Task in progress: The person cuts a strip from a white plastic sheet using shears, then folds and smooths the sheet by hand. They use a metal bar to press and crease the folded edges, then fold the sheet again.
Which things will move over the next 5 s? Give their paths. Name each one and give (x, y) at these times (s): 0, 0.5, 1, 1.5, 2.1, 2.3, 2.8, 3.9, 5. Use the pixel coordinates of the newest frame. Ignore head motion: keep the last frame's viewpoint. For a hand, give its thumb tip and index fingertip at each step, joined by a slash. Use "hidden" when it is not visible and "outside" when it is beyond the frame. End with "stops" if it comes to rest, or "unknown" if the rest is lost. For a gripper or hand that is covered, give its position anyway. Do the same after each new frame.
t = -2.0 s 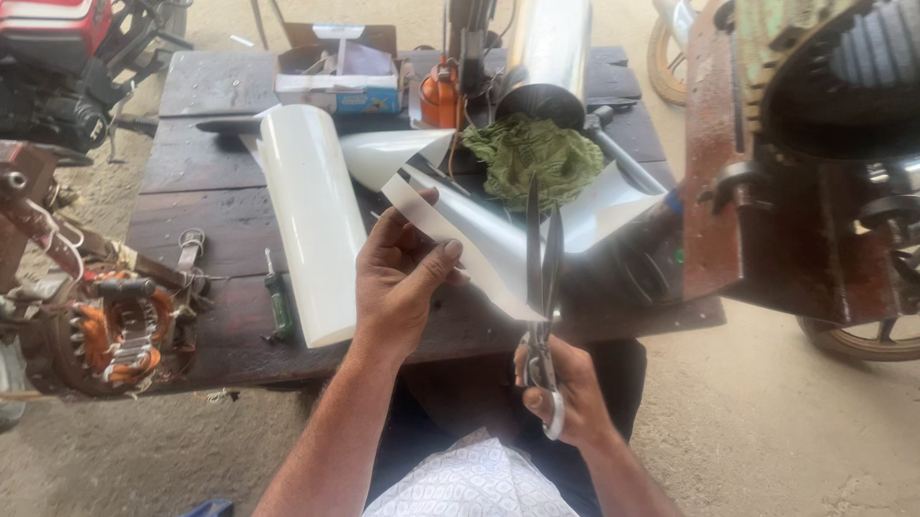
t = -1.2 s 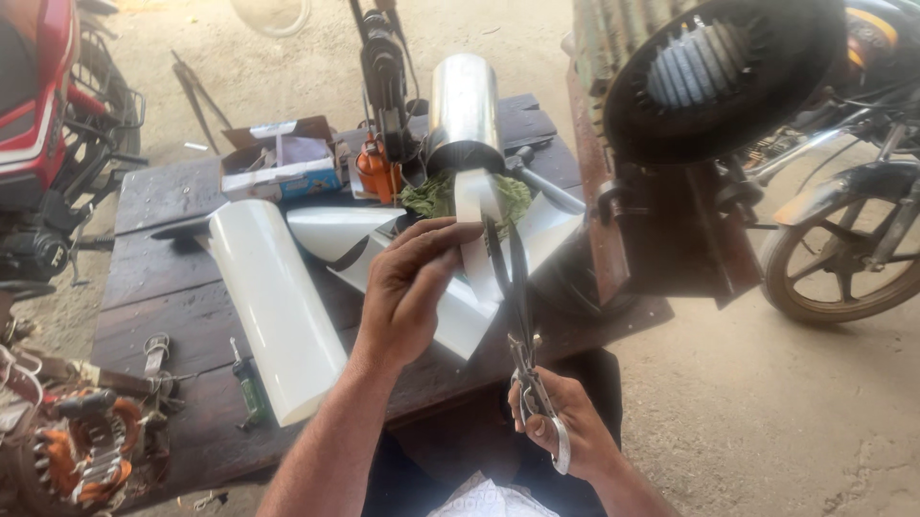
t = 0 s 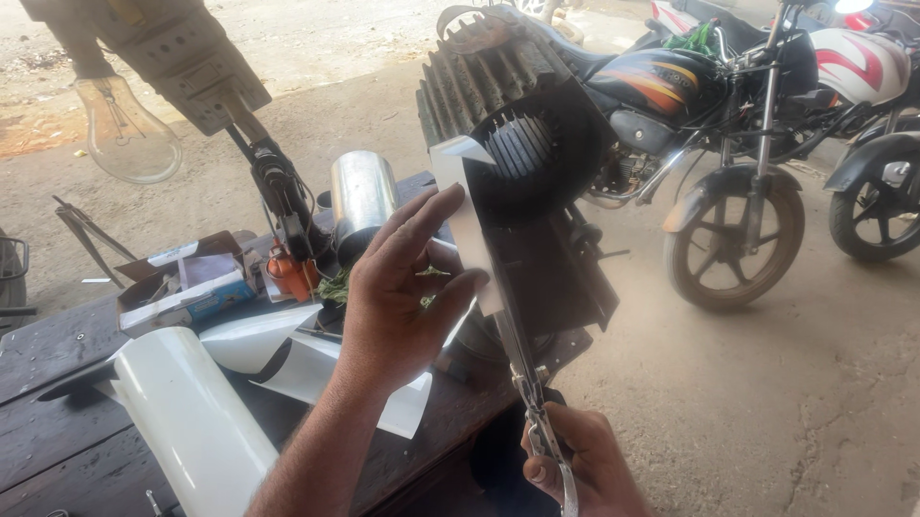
large metal shears: (529, 385) (515, 382) (509, 395) (505, 414) (500, 369) (490, 362) (465, 379) (399, 359) (399, 359)
narrow white plastic strip: (467, 223) (469, 259) (457, 266) (470, 304) (473, 349) (412, 332) (368, 352) (477, 196) (529, 170)
finned motor housing on swivel stand: (512, 122) (512, 122) (512, 122) (512, 122) (512, 122) (512, 122) (512, 122) (512, 122) (473, 153)
left hand: (478, 278)/(458, 193) (475, 316)/(457, 221) (448, 282)/(436, 222) (462, 326)/(446, 252) (463, 368)/(450, 286) (402, 344)/(417, 273) (350, 369)/(399, 309) (485, 228)/(491, 212) (362, 91)/(405, 120)
right hand: (530, 464)/(542, 459) (507, 459)/(528, 457) (496, 467)/(518, 470) (492, 459)/(504, 465) (477, 449)/(476, 432) (500, 438)/(499, 427) (484, 460)/(502, 438) (502, 278)/(505, 236) (555, 171)/(553, 165)

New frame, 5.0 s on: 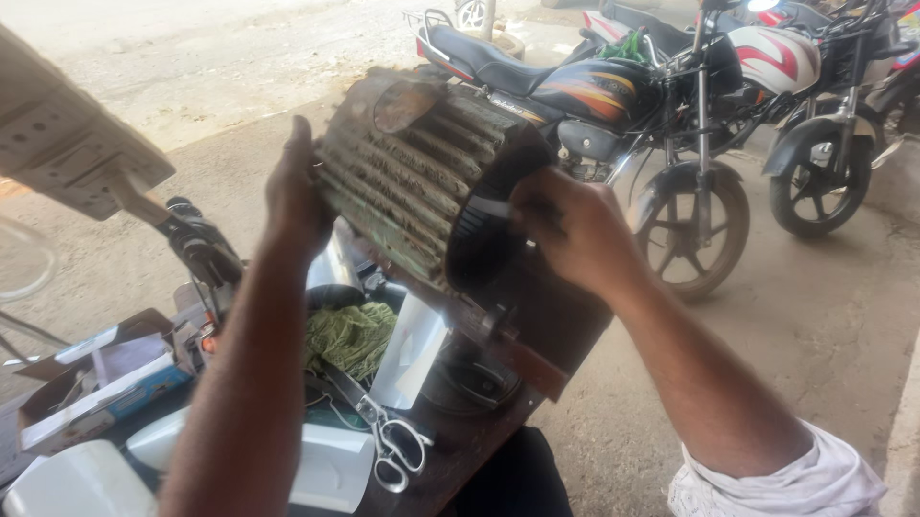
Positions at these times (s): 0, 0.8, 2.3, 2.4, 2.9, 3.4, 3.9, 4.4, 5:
narrow white plastic strip: (492, 208) (444, 216) hidden (417, 220) (428, 202) (430, 204) (434, 200) (427, 199) (426, 201)
finned motor housing on swivel stand: (428, 180) (400, 185) (457, 193) (452, 187) stops
left hand: (300, 128)/(351, 153) (332, 137)/(345, 146) (393, 231)/(394, 232) (408, 237)/(407, 241) (408, 215)/(404, 232) (421, 218)/(404, 231) (413, 208)/(411, 214) (407, 213)/(397, 202) (416, 201)/(406, 218)
right hand: (519, 208)/(517, 201) (458, 219)/(455, 199) (472, 139)/(457, 118) (478, 100)/(467, 79) (499, 89)/(495, 67) (505, 86)/(501, 63) (508, 86)/(504, 64) (504, 91)/(500, 69) (502, 95)/(496, 71)

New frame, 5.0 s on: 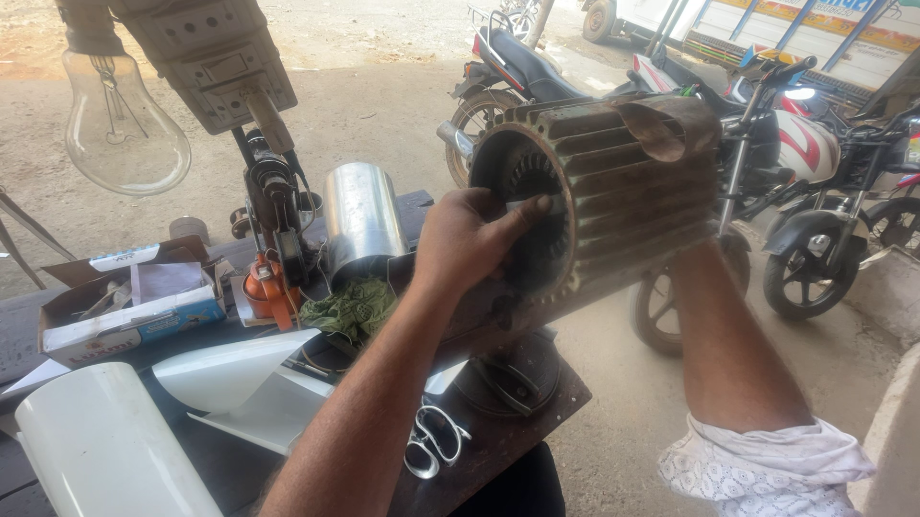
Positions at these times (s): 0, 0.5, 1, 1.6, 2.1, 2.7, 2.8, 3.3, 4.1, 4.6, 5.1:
narrow white plastic strip: (535, 205) hidden hidden hidden (552, 225) (556, 238) (555, 240) (561, 241) hidden hidden hidden
finned motor housing on swivel stand: (592, 198) (572, 203) (555, 201) (525, 190) (528, 188) (530, 197) (528, 198) (530, 195) (529, 187) (598, 198) (604, 167)
left hand: (532, 204)/(505, 216) (508, 179)/(512, 182) (478, 166)/(483, 173) (443, 164)/(454, 172) (430, 121)/(442, 130) (428, 125)/(442, 133) (426, 126)/(441, 133) (424, 131)/(440, 139) (433, 138)/(451, 147) (505, 188)/(506, 189) (512, 170)/(499, 189)
right hand: (650, 119)/(648, 93) (607, 216)/(597, 197) (604, 216)/(606, 191) (583, 218)/(587, 217) (575, 253)/(574, 249) (606, 249)/(575, 223) (609, 258)/(576, 228) (609, 255)/(594, 237) (601, 241)/(591, 219) (616, 233)/(606, 211) (628, 161)/(620, 142)

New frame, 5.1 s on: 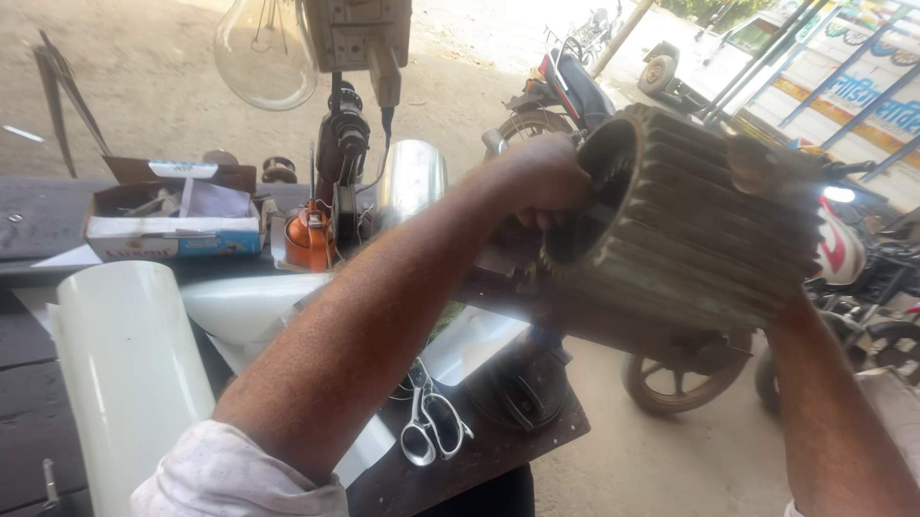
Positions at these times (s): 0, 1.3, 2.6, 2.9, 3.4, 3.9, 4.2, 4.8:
large metal shears: (421, 388) (421, 388) outside (419, 510) (414, 514) stops
narrow white plastic strip: hidden (381, 281) (370, 383) (363, 406) (360, 406) (376, 376) (381, 381) (389, 384)
finned motor housing on swivel stand: (678, 215) (641, 342) stops
left hand: (585, 193)/(564, 209) (331, 299)/(340, 294) (358, 395)/(362, 397) (365, 407)/(367, 410) (357, 410)/(356, 409) (377, 406)/(394, 356) (381, 412)/(394, 360) (389, 396)/(397, 351)
right hand: (694, 216)/(689, 196) (615, 393)/(626, 380) outside outside outside outside outside outside

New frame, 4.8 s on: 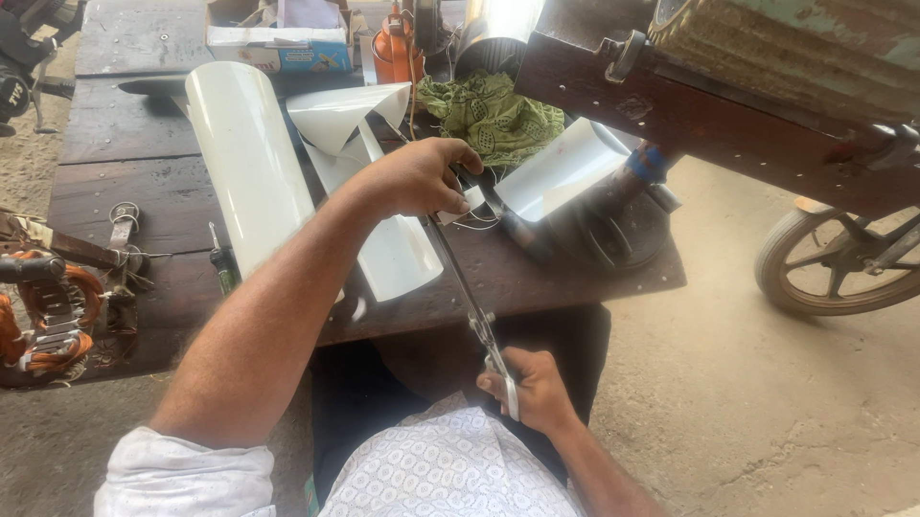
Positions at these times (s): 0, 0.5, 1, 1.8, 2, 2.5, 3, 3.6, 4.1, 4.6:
large metal shears: (482, 325) (515, 317) (607, 225) outside outside outside (634, 283) (555, 269) (565, 274) (572, 278)
narrow white plastic strip: (467, 198) (428, 197) (491, 297) (472, 256) (475, 268) (489, 278) (481, 324) (474, 306) (470, 294) (472, 281)
finned motor housing on swivel stand: (798, 55) (798, 55) (798, 55) (828, 48) (826, 41) outside (781, 91) stops
left hand: (466, 206)/(477, 167) (432, 252)/(438, 201) (457, 335)/(476, 290) (456, 288)/(456, 281) (467, 287)/(465, 277) (485, 294)/(489, 260) (461, 332)/(484, 314) (470, 288)/(433, 197) (449, 301)/(406, 256) (482, 310)/(474, 270)
right hand: (482, 378)/(491, 387) (521, 382)/(508, 375) (514, 301)/(527, 271) outside outside (758, 383)/(813, 366) (530, 332)/(542, 311) (496, 327)/(509, 316) (492, 320)/(508, 308) (499, 323)/(514, 310)

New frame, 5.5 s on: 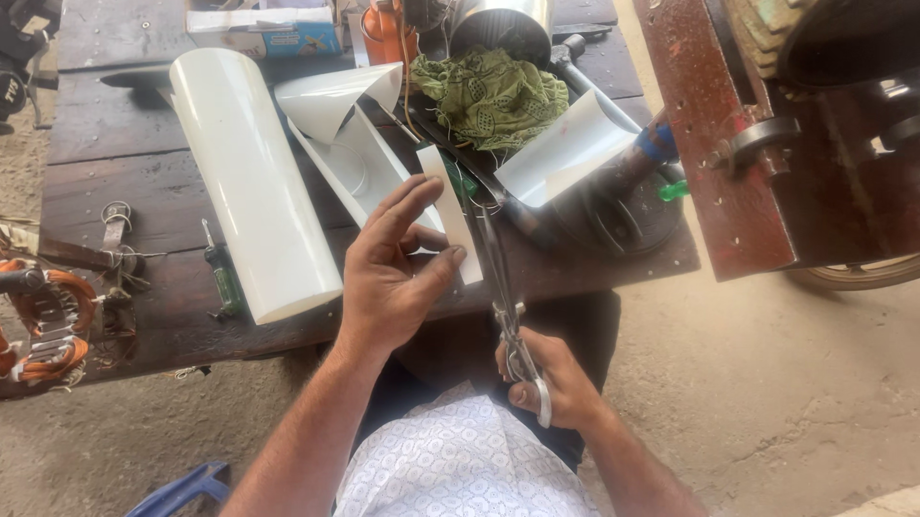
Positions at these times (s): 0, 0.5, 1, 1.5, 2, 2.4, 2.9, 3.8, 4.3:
large metal shears: (507, 319) (497, 328) (502, 332) (502, 333) (505, 332) (510, 327) (514, 326) (528, 269) (496, 222)
narrow white plastic strip: (450, 213) (436, 207) (437, 205) (449, 214) (459, 227) (476, 242) (488, 258) (338, 230) (375, 268)
left hand: (460, 256)/(438, 188) (452, 246)/(421, 177) (453, 250)/(423, 177) (459, 261)/(432, 184) (468, 273)/(449, 198) (483, 289)/(470, 218) (488, 298)/(479, 227) (349, 277)/(314, 211) (367, 299)/(357, 249)
right hand: (517, 397)/(509, 374) (501, 412)/(504, 384) (502, 404)/(513, 395) (497, 402)/(513, 398) (498, 399)/(513, 399) (498, 396)/(514, 389) (494, 392)/(512, 386) (523, 315)/(551, 327) (435, 271)/(451, 227)

